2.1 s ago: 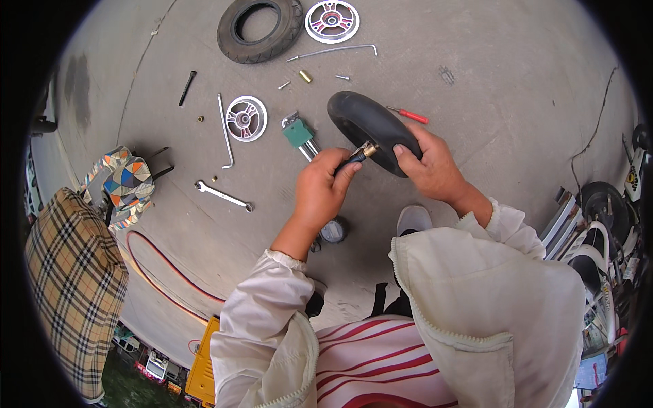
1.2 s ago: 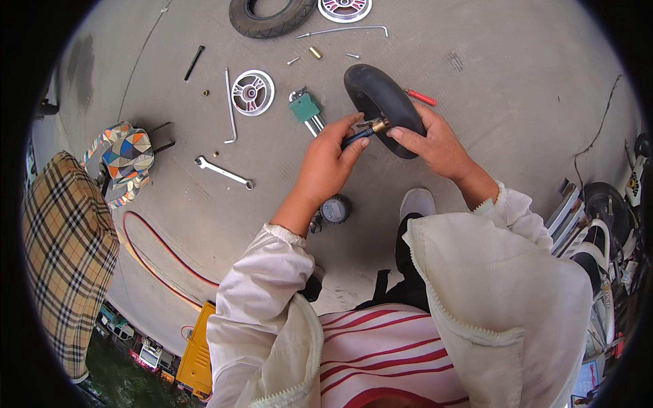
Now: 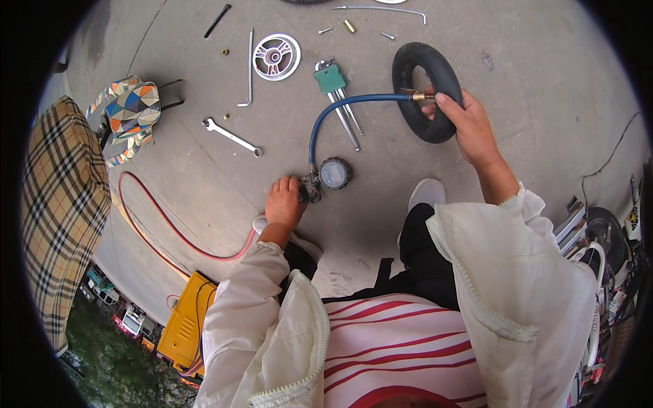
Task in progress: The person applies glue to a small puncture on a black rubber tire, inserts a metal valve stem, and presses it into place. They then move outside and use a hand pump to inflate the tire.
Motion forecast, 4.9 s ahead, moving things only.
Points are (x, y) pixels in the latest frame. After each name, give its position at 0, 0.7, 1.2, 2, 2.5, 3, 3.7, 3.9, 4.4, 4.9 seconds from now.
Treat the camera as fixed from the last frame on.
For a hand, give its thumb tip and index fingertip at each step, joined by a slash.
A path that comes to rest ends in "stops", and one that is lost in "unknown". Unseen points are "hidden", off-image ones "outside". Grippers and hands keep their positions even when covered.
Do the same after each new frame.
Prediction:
black rubber inner tube: (426, 92) (425, 94) (425, 94) (426, 100) (425, 100) (427, 100) (404, 94) (401, 92) (340, 54) (258, 79)
tire inflator with gauge and blue hose: (331, 172) (329, 169) (307, 154) (329, 164) (330, 165) (312, 140) (325, 162) (329, 162) (320, 178) (321, 171)
left hand: (303, 201)/(296, 181) (301, 199)/(291, 176) (283, 190)/(274, 166) (305, 203)/(296, 183) (306, 201)/(297, 181) (412, 120)/(407, 102) (406, 118)/(398, 104) (408, 116)/(403, 102) (344, 70)/(350, 68) (250, 98)/(260, 90)
right hand: (439, 95)/(429, 92) (436, 98)/(425, 93) (436, 100)/(420, 92) (431, 114)/(421, 100) (431, 114)/(420, 101) (433, 121)/(439, 106) (418, 120)/(424, 109) (414, 119)/(424, 108) (406, 113)/(412, 94) (299, 190)/(296, 181)

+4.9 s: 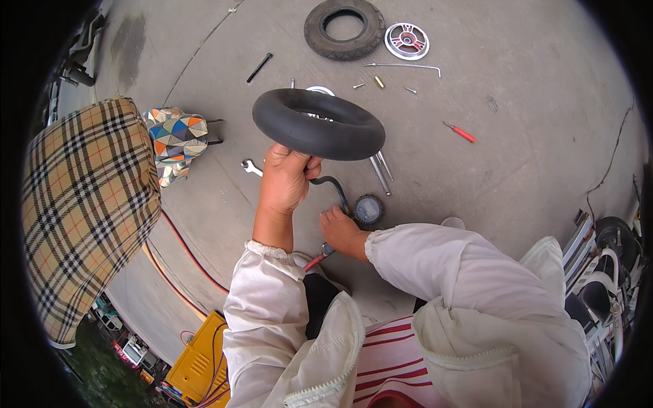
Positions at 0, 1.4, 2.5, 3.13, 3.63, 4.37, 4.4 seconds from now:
black rubber inner tube: (318, 123) (327, 149) (427, 137) (445, 126) (427, 131) (434, 138) (434, 135)
tire inflator with gauge and blue hose: (364, 209) (366, 211) (369, 218) (256, 234) (265, 237) stops
left hand: (311, 139)/(318, 133) (320, 167)/(326, 153) (383, 171)/(372, 162) (244, 215)/(237, 208) (433, 151)/(424, 131) (424, 199)/(414, 157) (426, 195)/(414, 153)
right hand: (331, 233)/(328, 224) (334, 242)/(334, 230) (431, 168)/(434, 148) (445, 151)/(448, 131) (427, 195)/(424, 144) (445, 176)/(436, 152) (440, 185)/(433, 156)

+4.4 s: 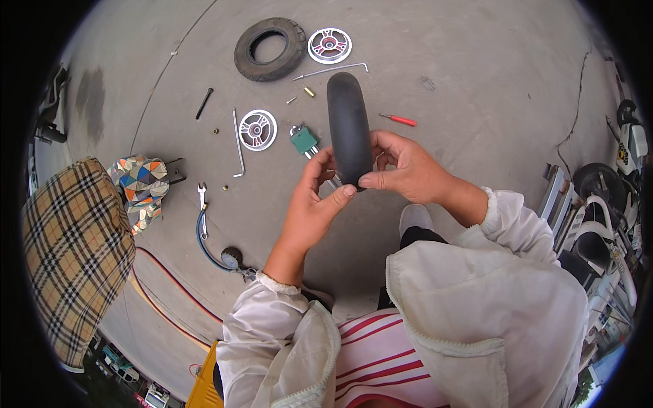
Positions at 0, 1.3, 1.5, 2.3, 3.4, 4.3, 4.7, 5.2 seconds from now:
black rubber inner tube: (350, 130) (346, 137) (341, 140) (354, 130) (345, 130) (345, 153) (336, 153) (345, 153)
left hand: (355, 188)/(338, 151) (350, 181)/(338, 147) (350, 182)/(343, 154) (336, 183)/(336, 148) (354, 191)/(336, 146) (347, 183)/(326, 145) (339, 182)/(322, 147) (345, 181)/(330, 146)
right hand: (364, 176)/(355, 149) (358, 203)/(353, 168) (359, 204)/(353, 171) (362, 194)/(353, 160) (362, 167)/(356, 145) (355, 182)/(340, 164) (355, 178)/(341, 159) (355, 178)/(345, 166)

